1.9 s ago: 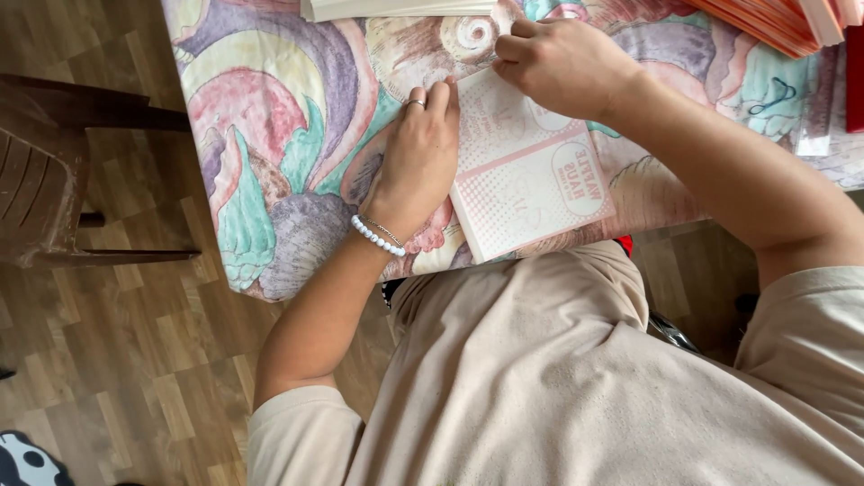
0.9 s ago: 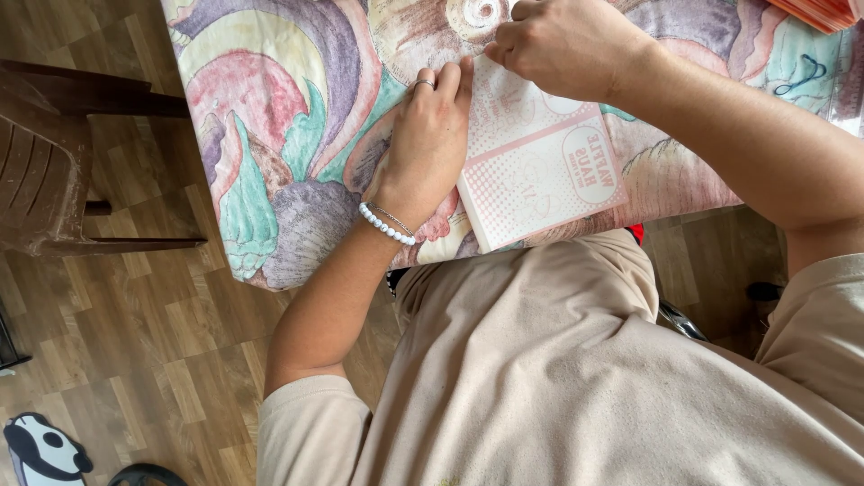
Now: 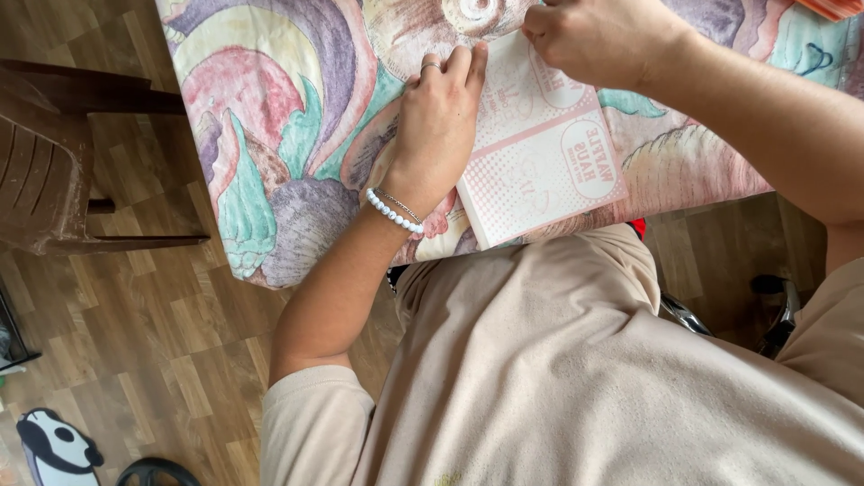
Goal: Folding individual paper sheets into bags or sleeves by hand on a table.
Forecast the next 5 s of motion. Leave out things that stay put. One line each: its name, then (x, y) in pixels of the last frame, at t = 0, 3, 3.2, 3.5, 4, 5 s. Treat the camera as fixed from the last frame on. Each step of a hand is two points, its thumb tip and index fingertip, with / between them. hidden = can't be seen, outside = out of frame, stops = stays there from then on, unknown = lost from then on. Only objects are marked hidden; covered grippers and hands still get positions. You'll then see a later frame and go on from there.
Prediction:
orange-printed Waffle Haus paper sheet: (535, 135) (531, 139) (520, 138) (541, 141) (555, 114) (538, 233)
left hand: (455, 100)/(480, 46) (474, 77)/(513, 23) (491, 65)/(495, 38) (516, 67)/(509, 58) (444, 143)/(450, 114) (451, 167)/(467, 191)

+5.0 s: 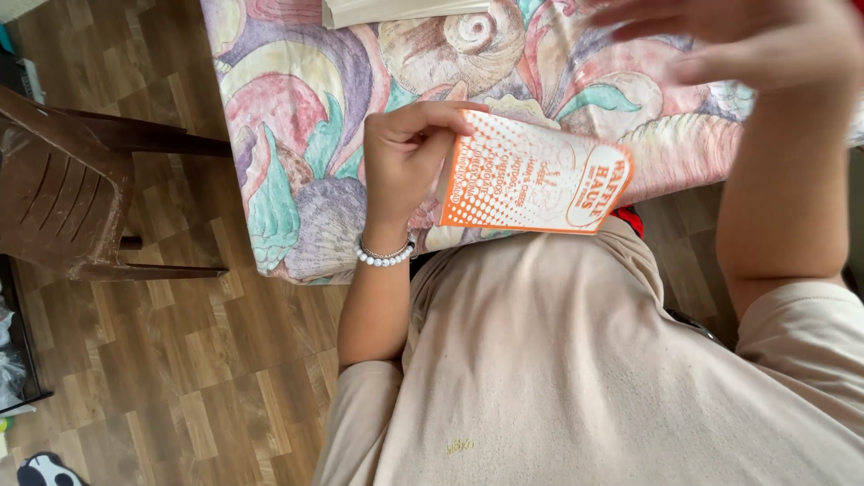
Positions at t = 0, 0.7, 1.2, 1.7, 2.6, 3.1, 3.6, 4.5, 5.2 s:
orange-printed Waffle Haus paper sheet: (533, 175) (558, 165) (519, 171) (514, 267) (544, 232) (541, 188) (547, 182) (553, 192) (531, 137)
left hand: (456, 124)/(469, 137) (504, 172)/(496, 143) (479, 129)/(475, 79) (550, 176)/(557, 117) (501, 152)/(479, 87) (477, 168)/(458, 111) (482, 166)/(478, 144) (484, 159)/(475, 144) (468, 109)/(462, 99)
right hand: (668, 95)/(615, 5) (550, 147)/(573, 44) (590, 211)/(557, 161) (568, 246)/(538, 228) (613, 259)/(617, 234) (581, 178)/(583, 96) (562, 146)/(580, 105) (599, 110)/(597, 87) unknown

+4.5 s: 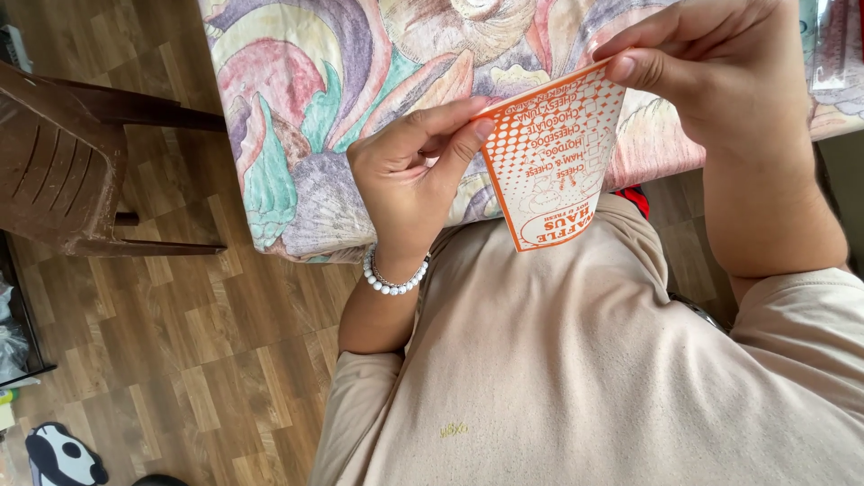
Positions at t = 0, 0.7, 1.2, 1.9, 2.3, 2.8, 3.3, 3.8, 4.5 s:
orange-printed Waffle Haus paper sheet: (556, 159) (533, 101) (540, 75) (551, 74) stops
left hand: (484, 121)/(474, 104) (469, 70)/(462, 58) (447, 116)/(444, 112) (497, 127)/(488, 76) (502, 136)/(489, 76) (499, 135)/(487, 77) (496, 134)/(490, 74) (499, 134)/(505, 70) (497, 136)/(503, 75)

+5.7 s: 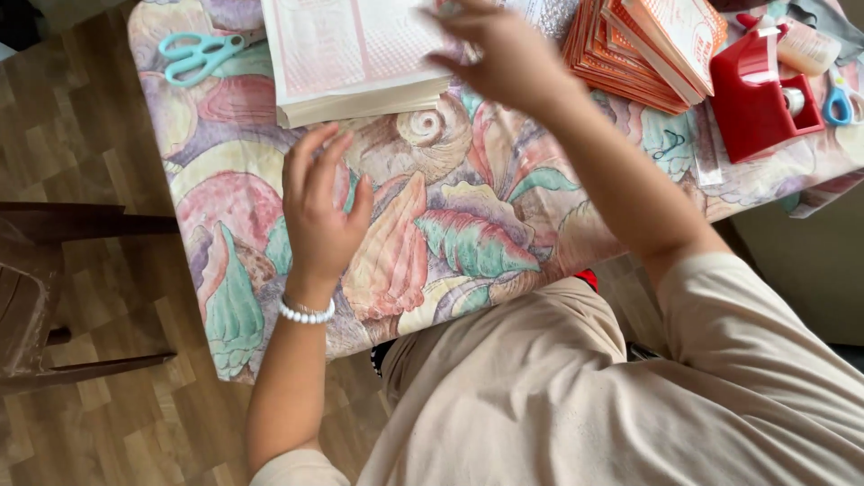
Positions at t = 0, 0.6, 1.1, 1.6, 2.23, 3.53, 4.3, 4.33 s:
orange-printed Waffle Haus paper sheet: (358, 34) (340, 46) (350, 17) (345, 13) (336, 29) (352, 42) (426, 168) (428, 183)
left hand: (361, 170)/(350, 133) (247, 70)/(253, 44) (335, 92)/(339, 82) (332, 84)/(323, 85) (341, 88)/(335, 74) (387, 97)/(355, 62) (377, 193)/(378, 172) (378, 195)/(379, 175)
right hand: (424, 60)/(418, 17) (372, 72)/(380, 72) (416, 30)/(373, 9) (368, 89)/(340, 55) (376, 43)/(380, 34) unknown

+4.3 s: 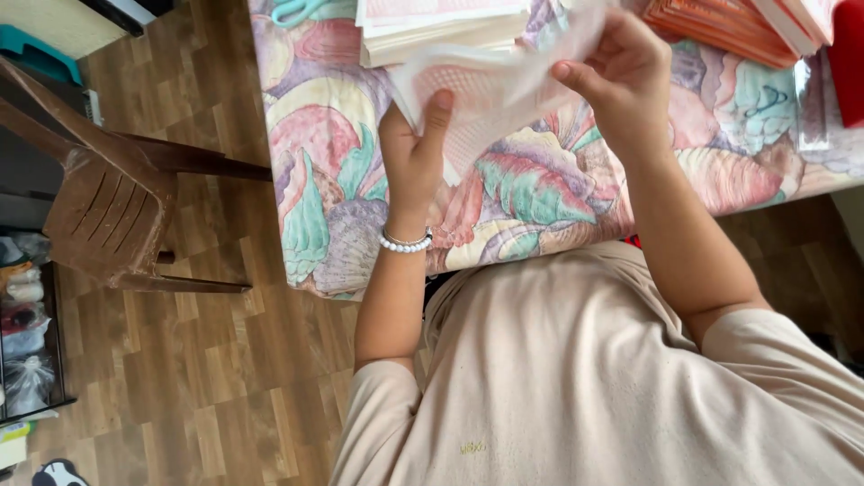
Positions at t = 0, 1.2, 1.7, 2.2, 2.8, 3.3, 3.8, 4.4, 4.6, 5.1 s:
orange-printed Waffle Haus paper sheet: (493, 94) (527, 95) (525, 100) (516, 116) (500, 107) (505, 119) (499, 107) (501, 117) (501, 124) (520, 120)
left hand: (443, 96)/(447, 84) (441, 109)/(453, 103) (434, 121)/(452, 119) (467, 83)/(485, 60) (413, 116)/(413, 108) (411, 118)/(419, 116) (403, 120)/(414, 126) (407, 124)/(417, 139) (406, 124)/(417, 140) (427, 100)/(435, 88)
right hand: (554, 74)/(579, 23) (572, 97)/(597, 70) (571, 99)/(599, 69) (510, 84)/outside (560, 72)/(589, 10) (566, 76)/(594, 19) (570, 71)/outside (507, 47)/(504, 50) (510, 45)/(508, 54) (538, 45)/(530, 55)

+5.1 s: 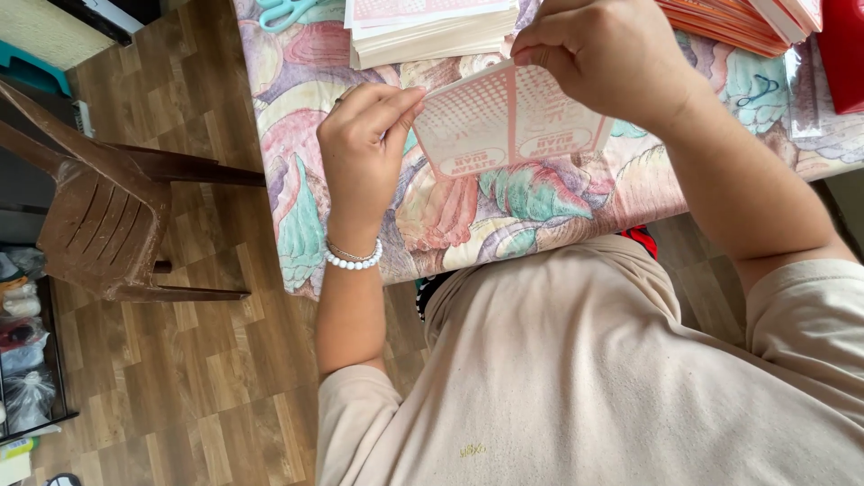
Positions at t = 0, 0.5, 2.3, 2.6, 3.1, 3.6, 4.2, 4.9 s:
orange-printed Waffle Haus paper sheet: (512, 119) (531, 135) (500, 108) (492, 102) (494, 106) (503, 114) (529, 166) (526, 161)
left hand: (417, 101)/(424, 90) (430, 112)/(433, 98) (423, 116)/(424, 118) (415, 115)/(412, 144) (410, 122)/(412, 150) (413, 120)/(420, 148) (425, 148)/(405, 118) (433, 121)/(441, 101)
right hand: (526, 42)/(520, 53) (534, 52)/(523, 61) (590, 76)/(625, 87) (596, 38)/(608, 41) (593, 49)/(608, 43) (553, 67)/(575, 16) (521, 76)/(517, 87) (499, 89)/(498, 92)

